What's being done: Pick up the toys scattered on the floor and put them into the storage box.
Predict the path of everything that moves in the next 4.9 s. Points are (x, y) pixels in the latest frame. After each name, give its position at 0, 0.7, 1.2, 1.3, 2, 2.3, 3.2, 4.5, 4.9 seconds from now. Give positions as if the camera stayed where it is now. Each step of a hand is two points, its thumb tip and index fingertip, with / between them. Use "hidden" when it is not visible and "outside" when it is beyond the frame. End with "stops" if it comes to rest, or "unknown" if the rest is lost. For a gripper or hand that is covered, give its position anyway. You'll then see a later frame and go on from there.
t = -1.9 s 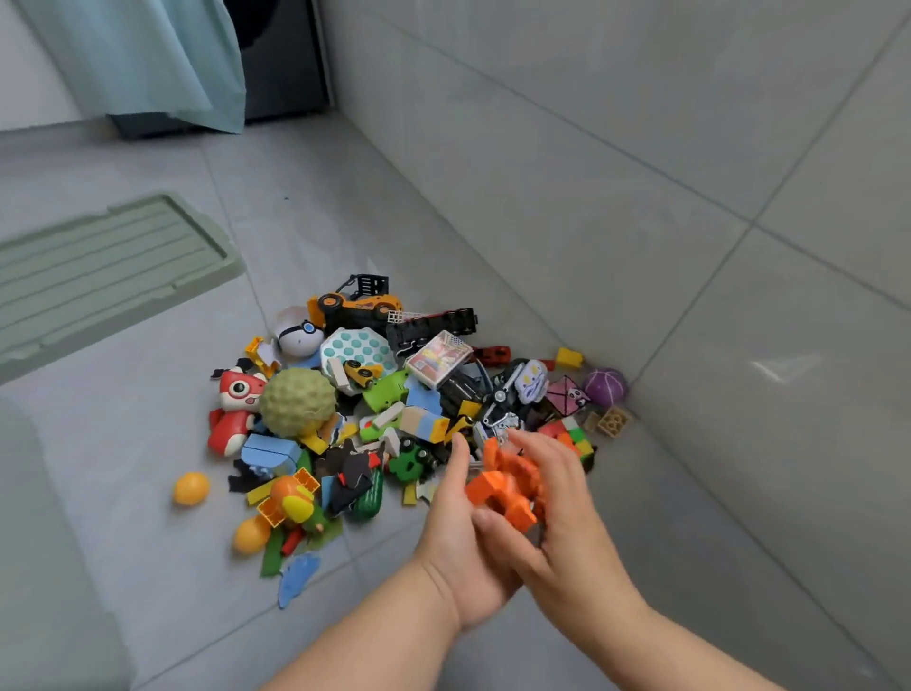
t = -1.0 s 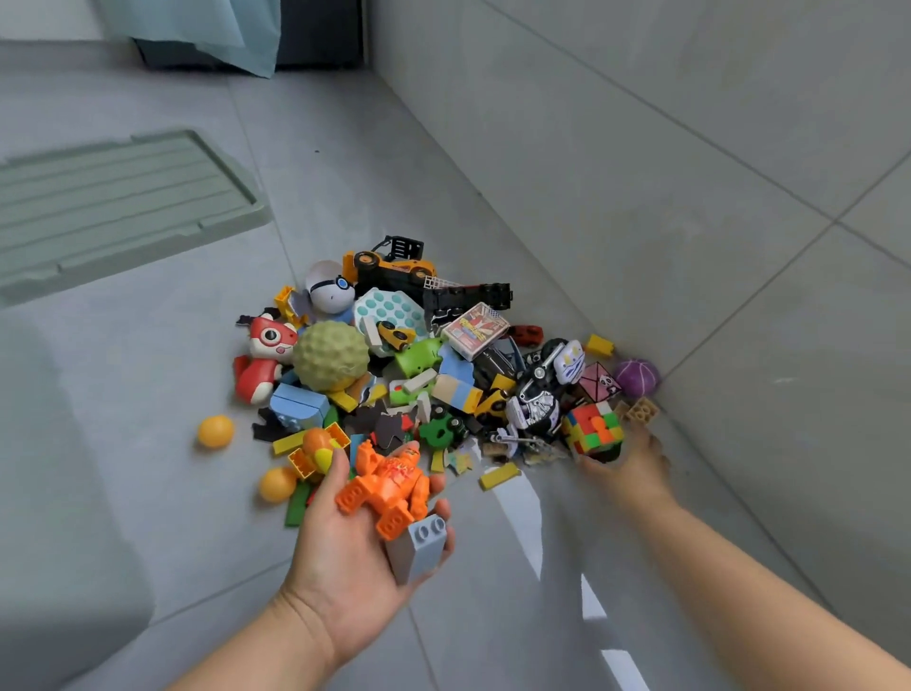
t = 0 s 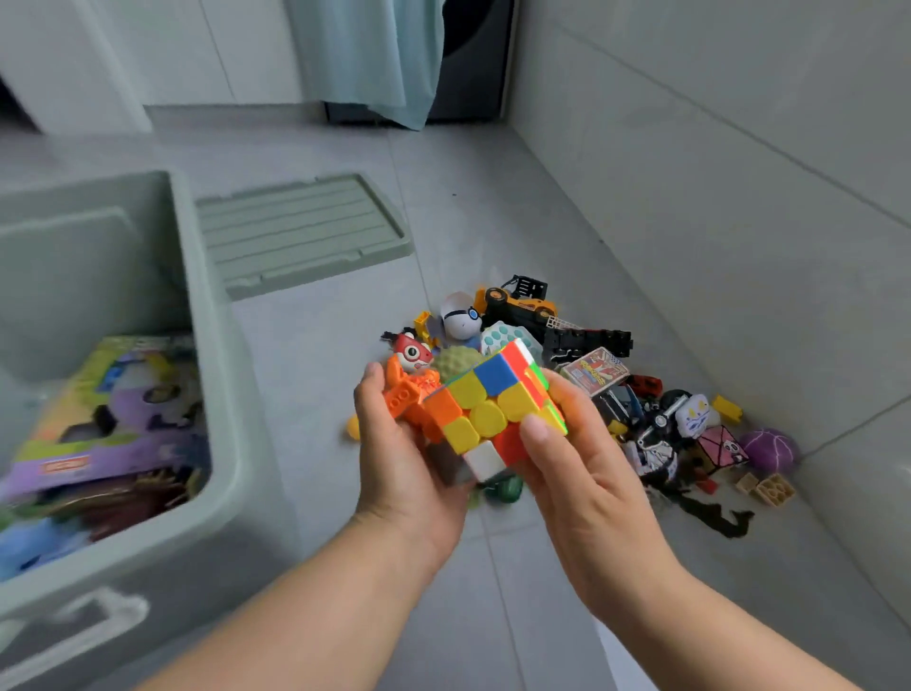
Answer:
orange robot figure: (410, 392) (75, 533) hidden hidden hidden hidden hidden hidden hidden
multicolored puzzle cube: (494, 409) (125, 490) hidden hidden hidden hidden hidden hidden hidden
orange and yellow toy with green end: (439, 462) (439, 462) (439, 462) (439, 462) (435, 471) (426, 493) (413, 503) hidden hidden
orange ping-pong ball: (402, 482) (402, 482) (402, 482) (402, 482) (396, 487) (380, 499) (315, 548) stops
left hand: (387, 357)/(470, 358) (82, 482)/(82, 507) (179, 271)/(222, 307) (341, 315)/(377, 352) (420, 482)/(411, 471) (436, 464)/(427, 456) (416, 473)/(407, 470) (6, 456)/outside (312, 363)/(324, 341)
right hand: (527, 425)/(506, 369) (145, 463)/(148, 449) (330, 476)/(317, 443) (434, 480)/(428, 447) (440, 474)/(438, 433) (421, 506)/(427, 454) (510, 498)/(495, 455) (45, 413)/(87, 372) (357, 569)/(358, 510)

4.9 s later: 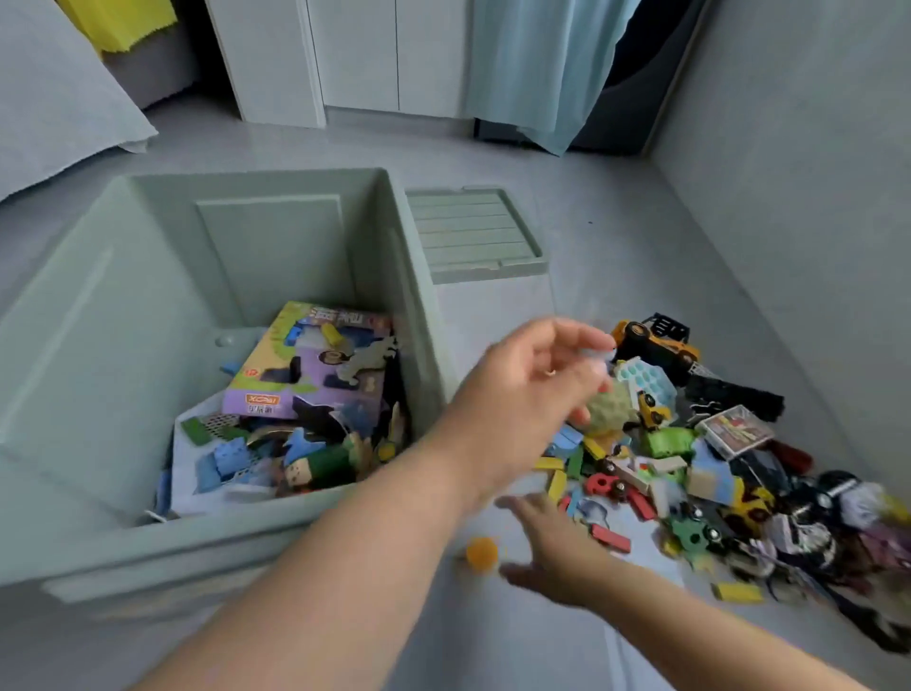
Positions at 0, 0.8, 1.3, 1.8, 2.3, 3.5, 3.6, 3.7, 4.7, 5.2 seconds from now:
orange ping-pong ball: (481, 553) (568, 542) (514, 535) (526, 528) (513, 512) (356, 410) (335, 396) stops
red domino block: (611, 539) (611, 539) (561, 502) (516, 534) (505, 527) hidden hidden hidden hidden hidden
green and yellow domino blocks: hidden (571, 488) (571, 488) (547, 501) (566, 507) (340, 428) hidden hidden hidden hidden
bunch of black and green flat pieces: hidden (610, 516) hidden hidden hidden hidden hidden hidden (601, 530) (598, 533)
left hand: (594, 368)/(612, 351) (580, 505)/(594, 511) (499, 469)/(534, 499) (522, 483)/(535, 507) (506, 471)/(531, 476) (292, 305)/(329, 316) (289, 289)/(328, 283) (351, 274)/(389, 266) (558, 575)/(559, 527) (559, 568)/(574, 554)
right hand: (504, 563)/(503, 507) (572, 551)/(573, 484) (563, 515)/(565, 503) (530, 508)/(553, 465) (563, 521)/(564, 491) (310, 323)/(301, 329) (359, 311)/(338, 314) (458, 305)/(424, 305) (614, 549)/(614, 535) (599, 546)/(610, 484)

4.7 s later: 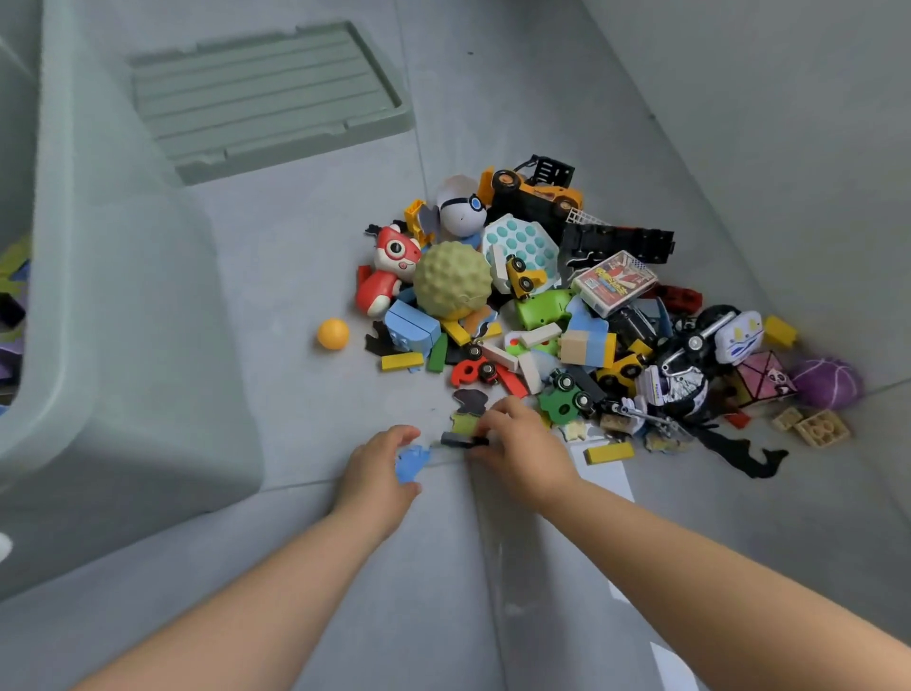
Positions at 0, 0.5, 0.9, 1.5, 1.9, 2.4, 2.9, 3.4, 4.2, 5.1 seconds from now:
flat blue puzzle piece: (413, 462) (411, 463) (415, 433) (452, 407) (433, 324) outside hidden hidden hidden hidden
bunch of black and green flat pieces: (465, 423) (463, 426) (458, 433) (491, 391) (436, 363) outside hidden hidden hidden hidden
green and yellow durian toy: (453, 279) (453, 279) (453, 279) (453, 279) (453, 279) (453, 279) (453, 279) (453, 279) (403, 264) outside
left hand: (414, 481)/(416, 430) (413, 474)/(424, 458) (429, 452)/(436, 424) (411, 355)/(467, 367) (368, 271)/(452, 278) outside outside (440, 411)/(440, 376) (442, 322)/(354, 110) outside
right hand: (474, 441)/(478, 425) (460, 442)/(471, 371) (475, 441)/(459, 411) (474, 385)/(474, 368) (432, 404)/(517, 273) (44, 533)/(29, 377) (33, 585)/outside (461, 352)/(479, 271) (433, 246)/(408, 212) outside

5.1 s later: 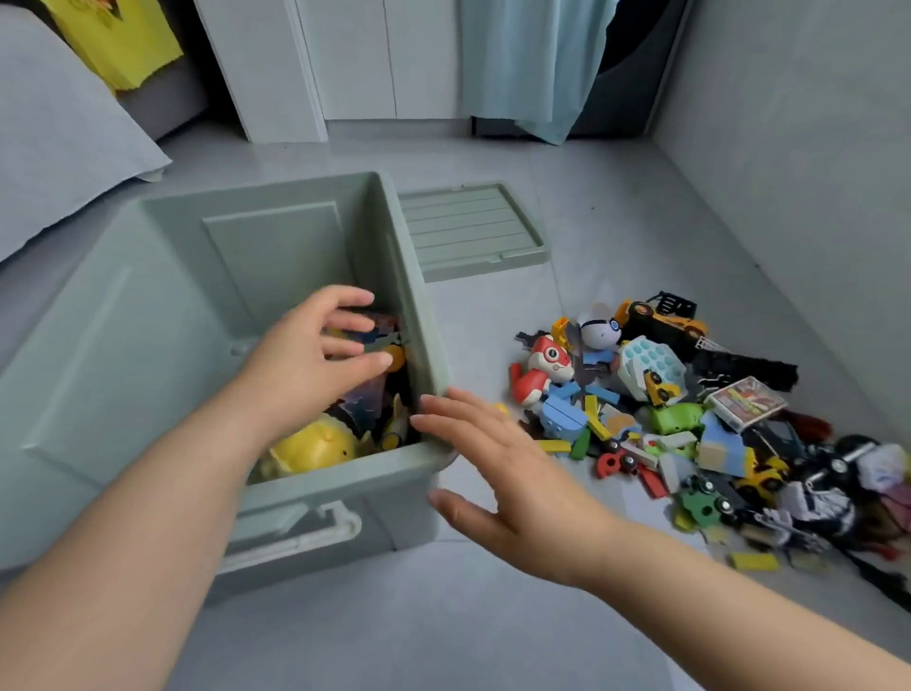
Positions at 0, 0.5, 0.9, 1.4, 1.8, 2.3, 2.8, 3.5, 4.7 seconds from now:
toy police motorcycle: (837, 492) (849, 489) (820, 481) (793, 375) (423, 286) (216, 413) (229, 367) stops
small green toy tractor: (702, 504) (702, 504) (702, 504) (702, 504) (702, 504) (702, 504) (702, 504) (683, 525) hidden
small yellow toy construction vehicle: (764, 480) (764, 480) (764, 480) (764, 480) (764, 480) (764, 480) (764, 480) (764, 480) (661, 556)
left hand: (397, 358)/(384, 298) (749, 537)/(750, 507) (792, 552)/(775, 522) (809, 415)/(757, 325) (453, 271)/(398, 195) (204, 381)/(176, 393) (350, 234)/(358, 213) (669, 529)/(662, 514) (610, 500)/(658, 496)
right hand: (426, 486)/(409, 408) (821, 529)/(862, 498) (771, 497)/(825, 502) (782, 456)/(816, 386) (507, 415)/(528, 255) (368, 492)/(357, 440) (518, 564)/(492, 476) (676, 537)/(680, 493) (666, 573)/(646, 520)

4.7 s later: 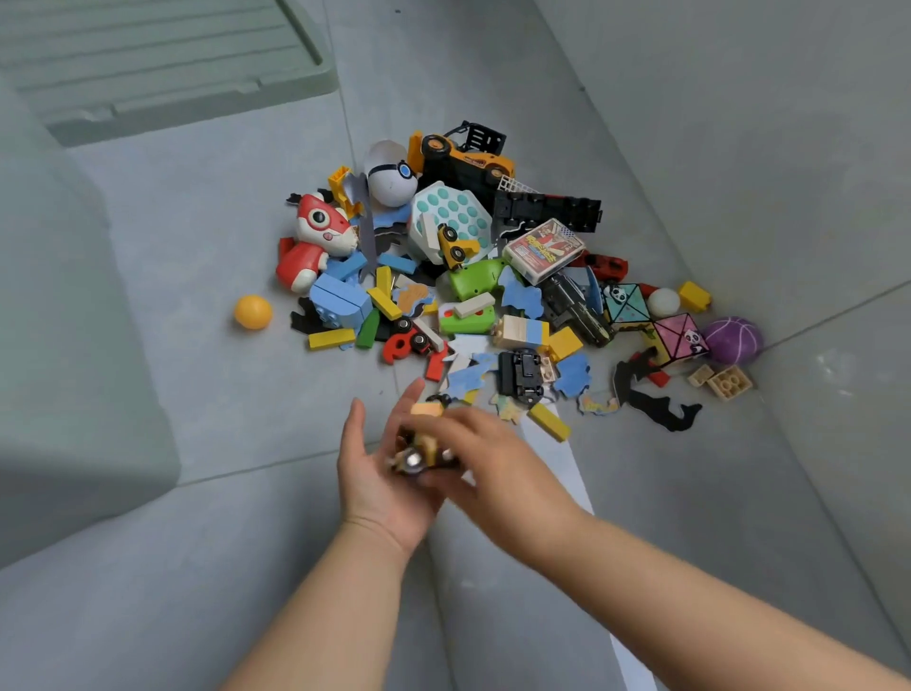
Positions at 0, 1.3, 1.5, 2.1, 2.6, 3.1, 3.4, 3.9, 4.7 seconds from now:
small yellow toy construction vehicle: (423, 449) outside hidden hidden hidden hidden hidden hidden hidden
small black toy car: (521, 375) (133, 202) hidden hidden hidden hidden hidden hidden hidden
yellow domino block: (548, 422) (548, 422) (548, 422) (548, 422) (548, 422) (554, 411) (510, 385) (492, 396) hidden
tan, blue and yellow block stack: (521, 332) (521, 332) (521, 332) (521, 332) (521, 332) (521, 332) (521, 332) (481, 363) (428, 408)
left hand: (369, 397)/(427, 380) (101, 100)/(185, 110) unknown
right hand: (414, 473)/(395, 417) (160, 215)/(87, 125) unknown

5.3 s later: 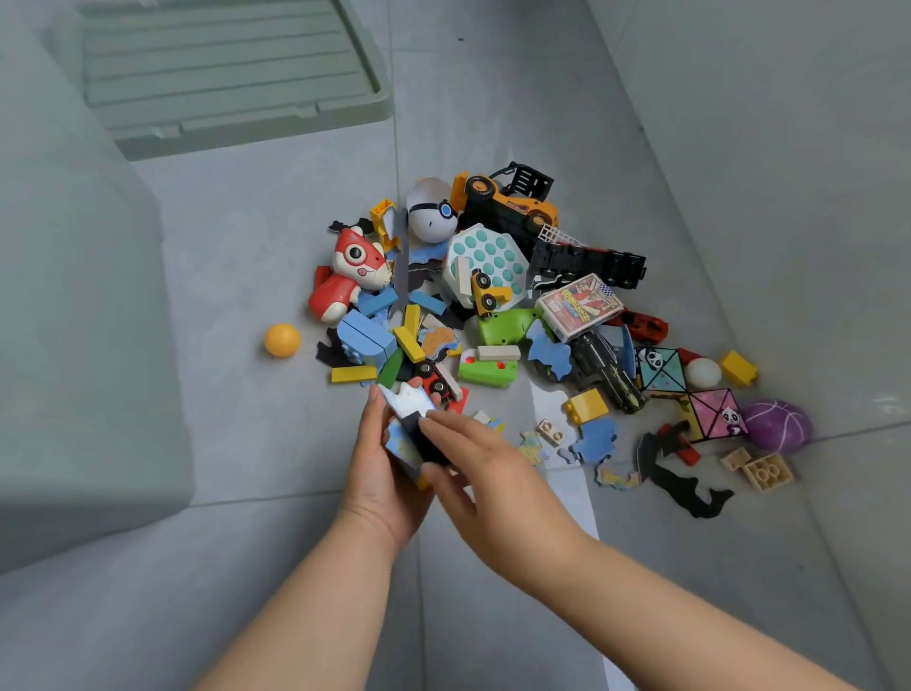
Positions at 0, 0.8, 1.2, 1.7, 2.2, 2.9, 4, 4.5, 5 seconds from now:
yellow domino block: hidden hidden (495, 544) (495, 544) (517, 545) outside hidden hidden hidden
tan, blue and yellow block stack: (407, 456) (398, 457) (403, 404) (366, 415) (315, 288) outside hidden hidden hidden
shark puzzle piece with black domino: (414, 417) (409, 421) (417, 375) (376, 377) (315, 227) outside hidden hidden hidden
flat dark puzzle piece: hidden (534, 412) (423, 345) (396, 381) (342, 229) hidden hidden hidden hidden
small illustrated card box: (579, 306) (579, 306) (579, 306) (579, 306) (579, 306) (579, 306) (579, 306) (566, 310) (492, 317)
light blue block stack: (366, 338) (366, 338) (366, 338) (366, 338) (366, 338) (366, 338) (366, 338) (377, 347) (455, 282)
left hand: (380, 387)/(438, 382) (371, 378)/(398, 370) (354, 327)/(390, 311) (371, 332)/(350, 301) (316, 160)/(282, 129) outside (435, 351)/(419, 331) (401, 363)/(359, 309) (459, 273)/(498, 291)
right hand: (418, 459)/(404, 413) (532, 423)/(522, 412) (446, 361)/(426, 332) (497, 535)/(480, 459) (518, 529)/(515, 492) outside (558, 417)/(573, 348) (546, 334)/(594, 267) (468, 380)/(517, 242)

